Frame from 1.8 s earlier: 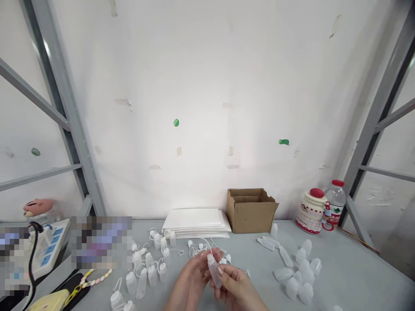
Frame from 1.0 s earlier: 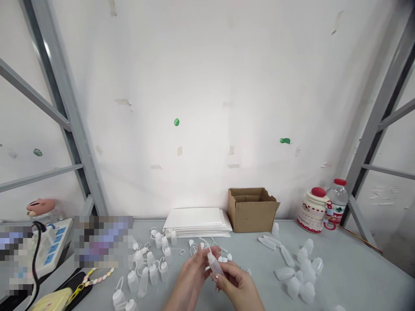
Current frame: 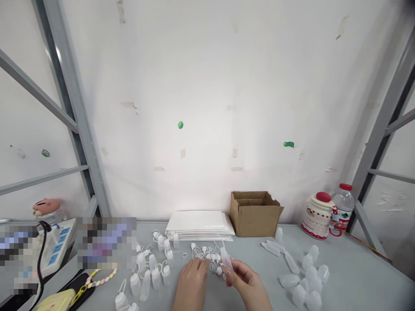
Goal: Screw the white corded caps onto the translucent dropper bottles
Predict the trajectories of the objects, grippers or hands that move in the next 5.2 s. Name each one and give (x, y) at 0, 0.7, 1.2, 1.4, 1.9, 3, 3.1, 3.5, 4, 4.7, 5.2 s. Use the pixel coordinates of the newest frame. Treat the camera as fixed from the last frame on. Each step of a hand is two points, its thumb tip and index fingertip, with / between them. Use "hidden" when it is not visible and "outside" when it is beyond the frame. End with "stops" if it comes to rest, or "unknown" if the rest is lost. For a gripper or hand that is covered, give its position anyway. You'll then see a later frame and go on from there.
translucent dropper bottle: (226, 262) (216, 273) (221, 270) (220, 269) (220, 270) (219, 272) stops
white bottle cap: hidden (209, 259) (205, 255) (210, 258) (211, 258) (213, 263) (212, 263) (212, 263) (211, 262) (212, 265) (213, 267)
left hand: (201, 275)/(212, 263) (208, 255)/(207, 249) (208, 255)/(206, 250) (213, 261)/(210, 252) (214, 261)/(210, 253) (210, 257)/(212, 254) (211, 258)/(212, 255) (211, 259)/(211, 254) (211, 257)/(210, 253) (213, 259)/(211, 257) (213, 260)/(210, 259)
right hand: (225, 268)/(220, 265) (218, 276)/(213, 286) (223, 269)/(216, 278) (226, 265)/(217, 276) (224, 267)/(217, 277) (223, 271)/(219, 282) (222, 272)/(218, 280) (225, 264)/(219, 277) (224, 264)/(218, 279) (222, 271)/(219, 285) (220, 274)/(220, 285)

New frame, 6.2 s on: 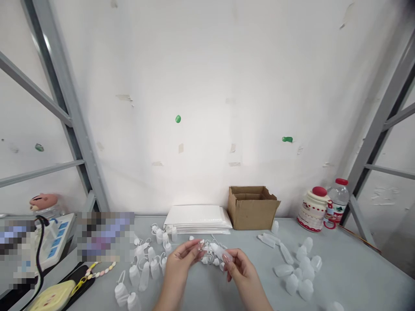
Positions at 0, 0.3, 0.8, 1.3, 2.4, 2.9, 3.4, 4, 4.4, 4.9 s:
translucent dropper bottle: (222, 254) (219, 260) (218, 261) (218, 263) (208, 268) (154, 292) stops
translucent dropper bottle: (267, 240) (267, 240) (267, 240) (267, 240) (267, 240) (267, 240) (267, 240) (252, 245) (243, 248) (231, 252)
white bottle cap: (213, 248) (209, 255) (209, 256) (208, 256) (202, 258) (178, 271) (153, 285) stops
right hand: (225, 254)/(221, 258) (221, 262)/(218, 264) (221, 264)/(218, 268) (219, 267)/(218, 270) (205, 274)/(202, 267) (164, 285)/(170, 282) (219, 249)/(215, 247) (263, 239)/(259, 241) (265, 244)/(260, 246) (232, 251)/(229, 250)

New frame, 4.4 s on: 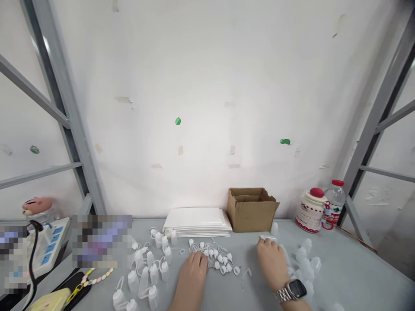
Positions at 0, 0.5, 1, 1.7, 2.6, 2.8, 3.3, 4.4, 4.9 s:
translucent dropper bottle: (243, 250) (231, 254) (214, 264) (219, 261) (213, 268) (214, 267) (216, 267) (216, 268) (214, 270)
thin white cap cord: hidden hidden (205, 253) (207, 252) (201, 264) (202, 265) (210, 253) (203, 254) (208, 247)
left hand: (198, 266)/(208, 267) (205, 257)/(207, 261) (206, 249)/(203, 255) (205, 251)/(206, 245) (207, 250)/(210, 248) (209, 250)/(214, 251) (205, 256)/(217, 246) (209, 262)/(218, 256) (208, 259)/(218, 255)
right hand: (265, 246)/(260, 247) (232, 253)/(229, 252) (212, 269)/(211, 265) (217, 261)/(216, 261) (211, 273)/(209, 270) (211, 272)/(210, 269) (218, 262)/(214, 272) (208, 274)/(213, 269) (216, 273)/(211, 278)

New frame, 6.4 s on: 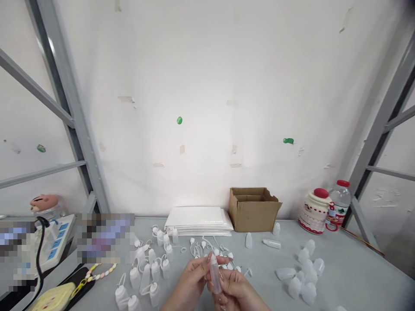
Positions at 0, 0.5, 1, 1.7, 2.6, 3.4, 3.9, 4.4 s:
translucent dropper bottle: (215, 274) (218, 261) (214, 266) (216, 268) (219, 260) (225, 249) (221, 254) (218, 260)
left hand: (215, 253)/(226, 262) (207, 248)/(219, 248) (209, 253)/(219, 251) (209, 255)/(219, 250) (207, 253)/(215, 247) (202, 262)/(201, 260) (191, 267)/(199, 260) (205, 248)/(203, 246)
right hand: (221, 277)/(211, 285) (223, 263)/(214, 272) (217, 268)/(211, 276) (221, 268)/(211, 274) (226, 260)/(215, 270) (230, 250)/(221, 253) (224, 253)/(220, 259) (216, 265)/(212, 267)

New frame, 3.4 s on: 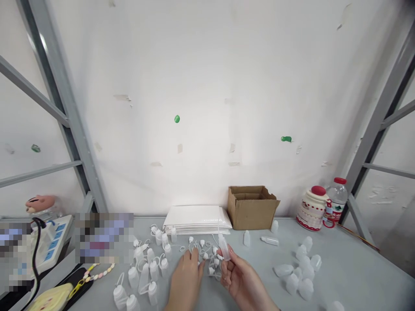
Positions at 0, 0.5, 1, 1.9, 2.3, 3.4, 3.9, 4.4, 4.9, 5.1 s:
translucent dropper bottle: (224, 247) (219, 252) (217, 258) (214, 272) (212, 269) (217, 265) (217, 265) (215, 268) (223, 257) (224, 255)
white bottle cap: hidden hidden (203, 248) (210, 257) (208, 255) (209, 255) (210, 255) (210, 260) (216, 246) (217, 247)
thin white cap cord: hidden hidden hidden (209, 244) hidden hidden hidden hidden (213, 258) (214, 256)
left hand: (200, 261)/(200, 259) (190, 265)/(198, 258) (203, 246)/(202, 244) (209, 251)/(211, 253) (207, 250)/(211, 248) (208, 249)/(209, 250) (209, 248)/(209, 250) (209, 252)/(210, 254) (213, 257)/(213, 260) (214, 257)/(213, 263)
right hand: (228, 248)/(220, 251) (223, 251)/(218, 257) (215, 263)/(211, 265) (213, 279)/(211, 278) (216, 268)/(206, 279) (221, 250)/(214, 283) (224, 251)/(215, 280) (218, 261)/(216, 277) (226, 248)/(224, 265) (228, 250)/(227, 265)

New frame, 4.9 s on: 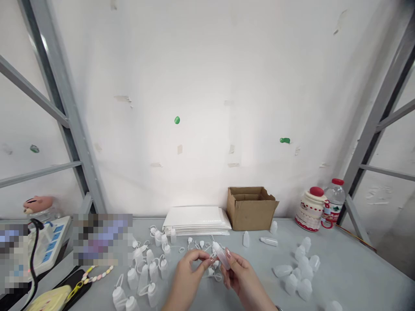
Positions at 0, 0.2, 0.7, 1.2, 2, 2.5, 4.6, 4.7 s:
white bottle cap: (216, 247) (217, 248) (211, 254) (211, 259) (211, 260) (212, 259) (220, 244) (224, 241)
thin white cap cord: (212, 258) (213, 257) (204, 247) (203, 249) (204, 251) (205, 250) (214, 239) hidden
left hand: (213, 257)/(212, 261) (213, 258)/(213, 264) (200, 246)/(201, 244) (201, 244)/(203, 244) (203, 248)/(206, 249) (205, 247)/(206, 249) (205, 262)/(205, 257) (194, 257)/(197, 249)
right hand: (226, 249)/(224, 265) (227, 250)/(226, 266) (223, 256)/(217, 264) (219, 262)/(217, 265) (220, 263)/(217, 265) (220, 256)/(218, 264) (226, 251)/(220, 250) (226, 251)/(222, 249)

